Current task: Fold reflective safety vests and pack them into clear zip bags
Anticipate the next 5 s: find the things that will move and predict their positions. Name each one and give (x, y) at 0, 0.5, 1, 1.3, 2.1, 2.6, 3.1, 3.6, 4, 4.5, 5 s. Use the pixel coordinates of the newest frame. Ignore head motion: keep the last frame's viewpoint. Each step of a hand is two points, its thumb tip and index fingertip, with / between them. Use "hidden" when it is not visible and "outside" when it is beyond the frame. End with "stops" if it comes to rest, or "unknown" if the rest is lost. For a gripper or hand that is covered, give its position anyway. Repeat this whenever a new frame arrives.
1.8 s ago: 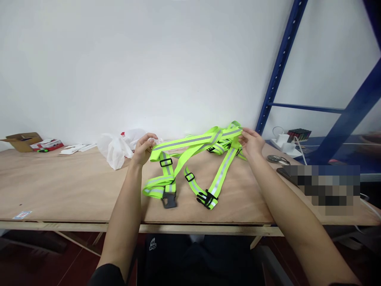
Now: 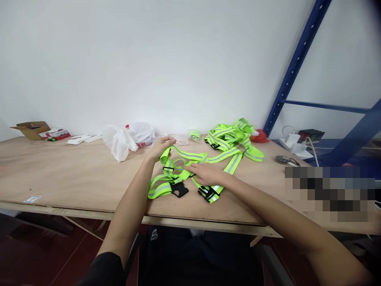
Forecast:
neon green reflective strap vest: (188, 168) (191, 166) (192, 158) (194, 155) (185, 162) (186, 165) (194, 160) (193, 159) (192, 162) (192, 169) (190, 171)
left hand: (177, 140)/(173, 143) (176, 141)/(172, 144) (158, 137)/(163, 136) (152, 132)/(158, 130) (176, 143)/(175, 140) (172, 145)/(173, 140) (167, 144)/(168, 139) (176, 145)/(177, 136) (183, 146)/(184, 135) (190, 162)/(198, 154) (193, 164)/(203, 152)
right hand: (196, 176)/(182, 168) (213, 162)/(209, 155) (225, 141)/(228, 144) (233, 134)/(236, 136) (191, 179)/(186, 166) (183, 187)/(171, 184) (205, 150)/(200, 148) (200, 149)/(197, 141) (196, 156)/(190, 152) (194, 162)/(187, 163) (195, 158)/(189, 154)

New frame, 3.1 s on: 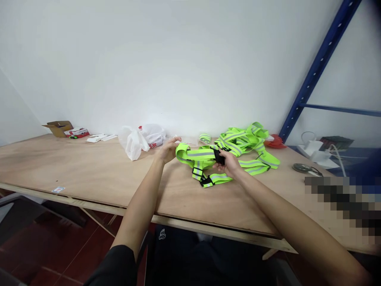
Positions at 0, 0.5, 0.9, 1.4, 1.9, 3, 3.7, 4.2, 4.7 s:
neon green reflective strap vest: (204, 163) (204, 162) (203, 165) (203, 172) (201, 174) (184, 167) (192, 168) (195, 172) (192, 176)
left hand: (179, 145)/(180, 141) (188, 147)/(189, 138) (195, 148)/(196, 138) (201, 165)/(209, 157) (204, 167)/(214, 156) (133, 135)/(126, 132) (174, 178)/(175, 165) (165, 161)/(159, 159) (164, 167)/(161, 168)
right hand: (216, 154)/(211, 151) (212, 152)/(208, 144) (207, 159)/(201, 155) (204, 165)/(198, 166) (206, 161)/(200, 157) (207, 162)/(211, 166) (214, 189)/(215, 183) unknown

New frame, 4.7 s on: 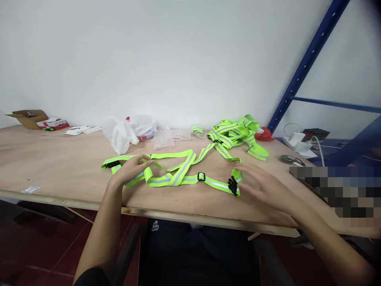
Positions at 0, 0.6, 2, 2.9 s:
neon green reflective strap vest: (183, 169) (188, 172) (192, 171) (193, 170)
left hand: (154, 161)/(151, 162) (150, 178)/(149, 177) (151, 178)/(154, 169) (132, 176)/(139, 170)
right hand: (240, 183)/(232, 170) (255, 187)/(258, 186) (235, 181)/(229, 181) (262, 184)/(248, 175)

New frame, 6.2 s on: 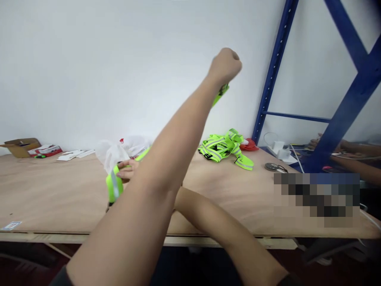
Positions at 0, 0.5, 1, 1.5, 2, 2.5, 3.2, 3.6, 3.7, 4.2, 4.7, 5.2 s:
neon green reflective strap vest: (143, 157) (190, 192) (201, 201) (203, 197) (196, 186) (189, 179) stops
left hand: (231, 69)/(236, 65) (283, 179)/(290, 174) (229, 173)/(232, 168) (185, 208)/(184, 192) (177, 179)/(176, 172) (182, 166)/(178, 162) (219, 219)/(221, 214) (217, 216)/(234, 216) (218, 219)/(233, 216) (230, 245)/(231, 212) (229, 230)/(232, 211) (272, 220)/(269, 205)

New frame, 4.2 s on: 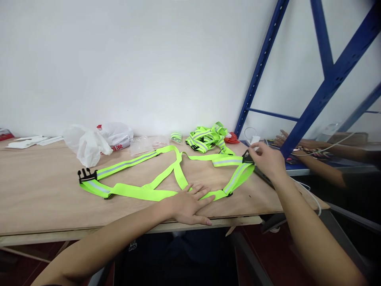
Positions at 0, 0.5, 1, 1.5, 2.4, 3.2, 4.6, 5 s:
left hand: (214, 226)/(216, 197) (214, 213)/(217, 196) (250, 202)/(247, 189) (231, 202)/(233, 189) (231, 200)/(235, 191) (235, 195)/(233, 185) (211, 198)/(208, 187) (204, 201)/(202, 191)
right hand: (249, 150)/(250, 149) (243, 171)/(243, 170) (252, 195)/(248, 189) (248, 194)/(245, 185) (247, 180)/(245, 180) (251, 192)/(247, 180) (218, 197)/(217, 189) (223, 197)/(220, 185)

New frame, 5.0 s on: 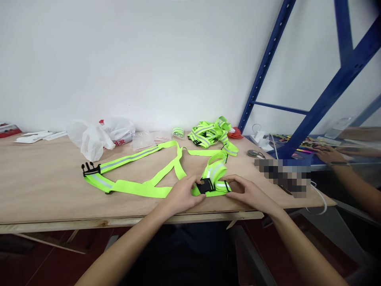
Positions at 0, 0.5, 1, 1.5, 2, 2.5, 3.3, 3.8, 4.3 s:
neon green reflective strap vest: (176, 166) (177, 166) (176, 167) (174, 168) (173, 166) (188, 169) (185, 171) stops
left hand: (205, 195)/(203, 186) (190, 197)/(191, 188) (186, 195)/(189, 181) (95, 173)/(89, 179) (88, 151)/(82, 154) (185, 196)/(179, 190) (139, 202)/(145, 182) (135, 194)/(138, 179) (133, 197)/(136, 187)
right hand: (224, 192)/(221, 180) (242, 187)/(238, 181) (208, 191)/(201, 183) (202, 194)/(195, 189) (203, 194)/(195, 188) (203, 193)/(196, 188) (193, 195)/(190, 186) (179, 183)/(174, 179) (178, 188)/(173, 185)

